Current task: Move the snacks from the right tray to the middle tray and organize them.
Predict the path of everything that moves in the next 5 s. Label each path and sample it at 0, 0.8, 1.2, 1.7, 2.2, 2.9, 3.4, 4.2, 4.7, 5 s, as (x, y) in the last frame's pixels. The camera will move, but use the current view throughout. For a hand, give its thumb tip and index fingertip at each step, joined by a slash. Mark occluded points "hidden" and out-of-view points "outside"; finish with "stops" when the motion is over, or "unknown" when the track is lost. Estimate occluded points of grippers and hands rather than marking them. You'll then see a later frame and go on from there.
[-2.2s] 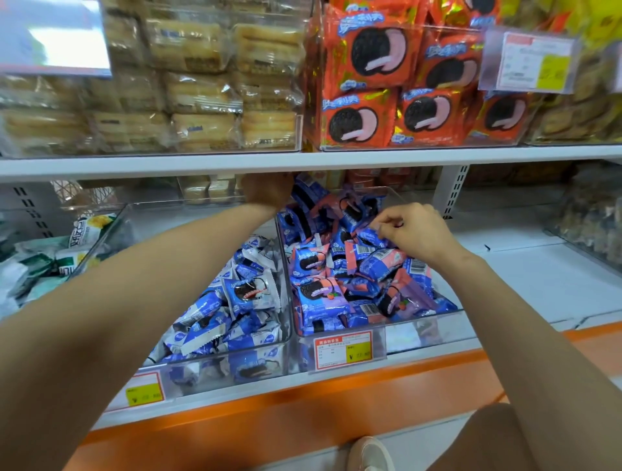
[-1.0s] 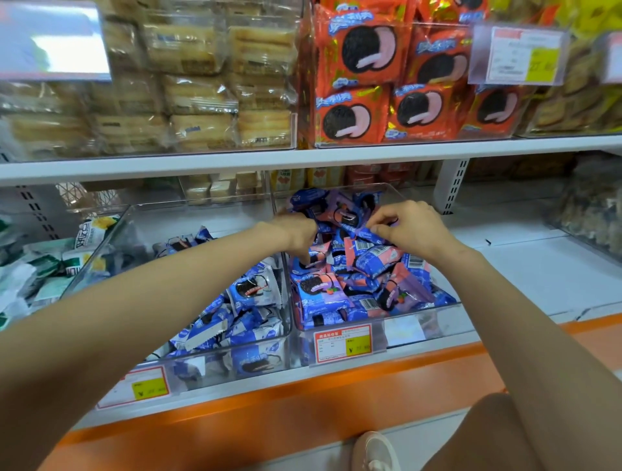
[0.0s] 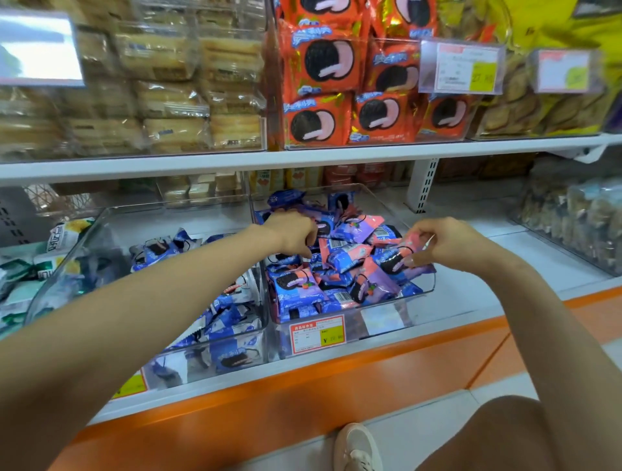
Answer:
blue and white cookie packet: hidden (303, 241) (280, 227) (211, 241) (187, 258) (183, 248) hidden hidden hidden hidden
blue and pink cookie packet: (398, 255) (388, 266) (398, 271) (398, 271) (398, 271) (398, 271) (398, 271) hidden hidden hidden
blue and pink cookie packet: hidden hidden hidden hidden hidden hidden hidden (341, 262) (334, 244) (328, 235)
left hand: (314, 252)/(310, 241) (297, 218)/(296, 218) (248, 198)/(250, 211) (178, 213)/(181, 223) (157, 227)/(156, 236) (150, 227)/(151, 238) (184, 236)/(188, 236) (292, 250)/(290, 215) (294, 243)/(286, 233) (303, 295)/(290, 269)
right hand: (403, 264)/(408, 249) (394, 270)/(397, 253) (382, 260)/(384, 243) (285, 243)/(277, 232) (285, 248)/(288, 236) (236, 216)/(254, 213) (273, 223)/(273, 220) (332, 278)/(334, 251) (332, 249)/(337, 237) (330, 239)/(333, 229)

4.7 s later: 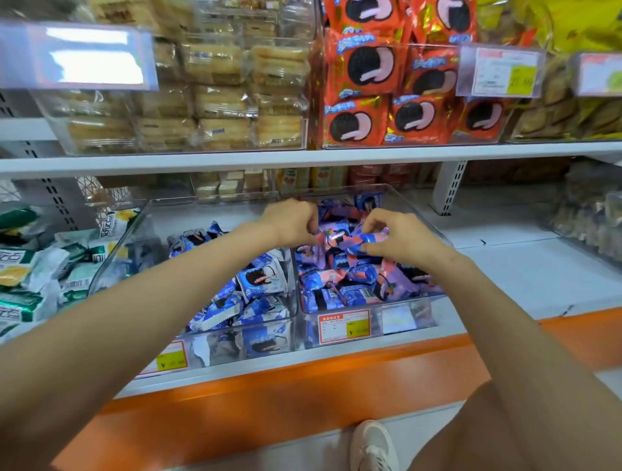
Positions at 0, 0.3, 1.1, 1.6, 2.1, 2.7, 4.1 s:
blue and pink cookie packet: (362, 241) (356, 232) (367, 210) (366, 211) hidden hidden hidden
left hand: (322, 239)/(315, 229) (329, 289)/(317, 264) (319, 265)/(308, 258) (317, 240)/(308, 237) (292, 198)/(298, 191) (369, 276)/(367, 258) (326, 230)/(325, 203)
right hand: (359, 246)/(364, 234) (358, 236)/(361, 226) (366, 213)/(375, 206) (365, 214)/(375, 206) (323, 252)/(316, 244) (388, 261)/(392, 250) (391, 225)/(388, 219)

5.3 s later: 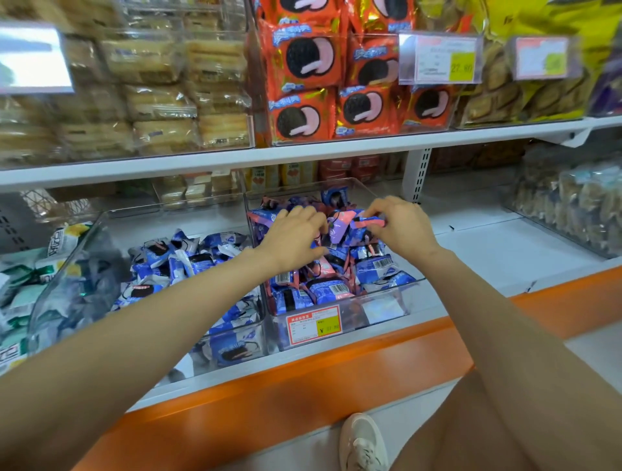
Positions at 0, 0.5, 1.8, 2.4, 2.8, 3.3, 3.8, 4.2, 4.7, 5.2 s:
blue and white cookie packet: hidden hidden hidden hidden hidden (370, 232) (353, 219) (342, 225) (324, 220) (213, 220)
blue and pink cookie packet: (365, 225) (360, 212) hidden hidden hidden hidden hidden hidden hidden hidden
left hand: (330, 246)/(323, 227) (325, 232)/(333, 205) (295, 244)/(303, 204) (311, 237)/(322, 207) (320, 250)/(325, 224) (323, 259)/(324, 228) (308, 281)/(319, 244) (290, 295)/(310, 252) (326, 231)/(320, 213) (211, 226)/(204, 220)
right hand: (369, 222)/(365, 213) (368, 205)/(374, 204) (310, 216)/(307, 214) (364, 221)/(357, 216) (362, 242)/(356, 222) (367, 228)/(370, 214) (357, 212)/(362, 199) (346, 217)/(350, 206) (332, 224)/(331, 208) (363, 250)/(359, 223)

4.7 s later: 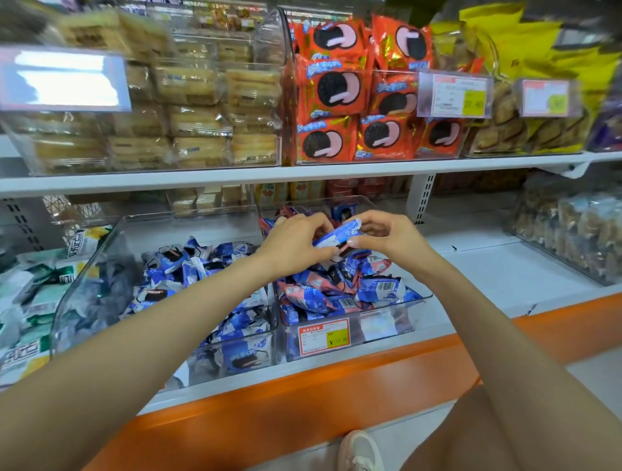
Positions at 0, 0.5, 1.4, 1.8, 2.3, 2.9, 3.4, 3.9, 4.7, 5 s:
blue and white cookie packet: (338, 235) (234, 231) hidden hidden hidden hidden hidden hidden hidden hidden
blue and white cookie packet: hidden (397, 296) (397, 296) (404, 293) (382, 239) (306, 252) (295, 258) (297, 257) (279, 246) (270, 242)
blue and pink cookie packet: hidden (368, 256) (348, 247) hidden hidden hidden hidden hidden hidden hidden
left hand: (340, 246)/(334, 229) (232, 236)/(226, 231) (330, 254)/(333, 238) (402, 295)/(387, 278) (379, 254)/(374, 229) (308, 258)/(308, 231) (299, 265)/(291, 241) (293, 266)/(287, 242) (280, 252)/(270, 230) (270, 247)/(257, 239)
right hand: (346, 239)/(346, 224) (373, 266)/(369, 240) (367, 232)/(366, 226) (404, 239)/(402, 234) (409, 238)/(402, 236) (358, 269)/(356, 252) (350, 269)/(356, 260) (388, 246)/(378, 240) (330, 278)/(323, 255) (369, 258)/(353, 247)

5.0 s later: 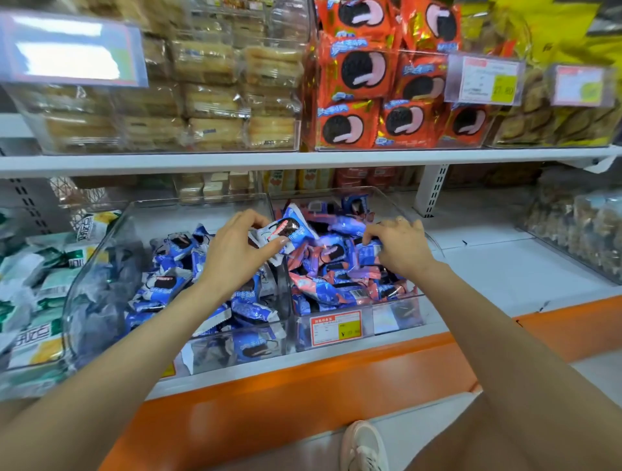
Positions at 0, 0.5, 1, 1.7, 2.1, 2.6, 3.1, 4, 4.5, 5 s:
blue and white cookie packet: (284, 231) (263, 222) (251, 223) (264, 224) (263, 225) (316, 215) (370, 218) (378, 203) (377, 203) (373, 202)
left hand: (283, 236)/(269, 227) (264, 227)/(249, 209) (254, 228)/(234, 219) (264, 229)/(247, 220) (264, 229)/(247, 218) (305, 221)/(292, 194) (302, 234)/(301, 208) (334, 226)/(325, 219) (305, 304)/(326, 281) (320, 238)/(323, 220)
right hand: (381, 251)/(365, 238) (351, 232)/(340, 211) (354, 246)/(336, 241) (327, 263)/(326, 237) (357, 266)/(345, 264) (322, 216)/(329, 213) (371, 215)/(381, 215) (380, 198)/(396, 207) (379, 199)/(392, 204) (375, 196)/(391, 202)

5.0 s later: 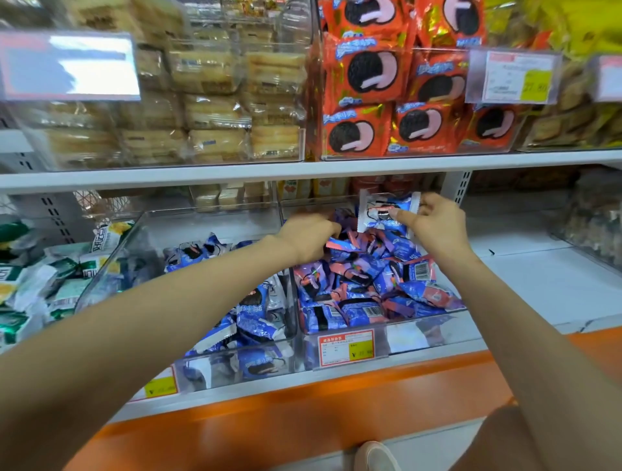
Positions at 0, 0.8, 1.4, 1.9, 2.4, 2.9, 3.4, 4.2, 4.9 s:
blue and white cookie packet: (388, 212) (388, 213) (380, 221) (388, 221) (386, 215) (352, 221) hidden hidden hidden
blue and white cookie packet: hidden hidden hidden (327, 293) (327, 287) (277, 231) (236, 260) hidden hidden
left hand: (332, 249)/(336, 230) (344, 264)/(352, 249) unknown
right hand: (390, 205)/(408, 211) (390, 207)/(407, 210) (382, 218)/(407, 229) (389, 218)/(411, 223) (388, 211)/(418, 222) (361, 218)/(371, 223) (297, 240)/(295, 235) (378, 288)/(350, 271) (362, 299)/(365, 292)

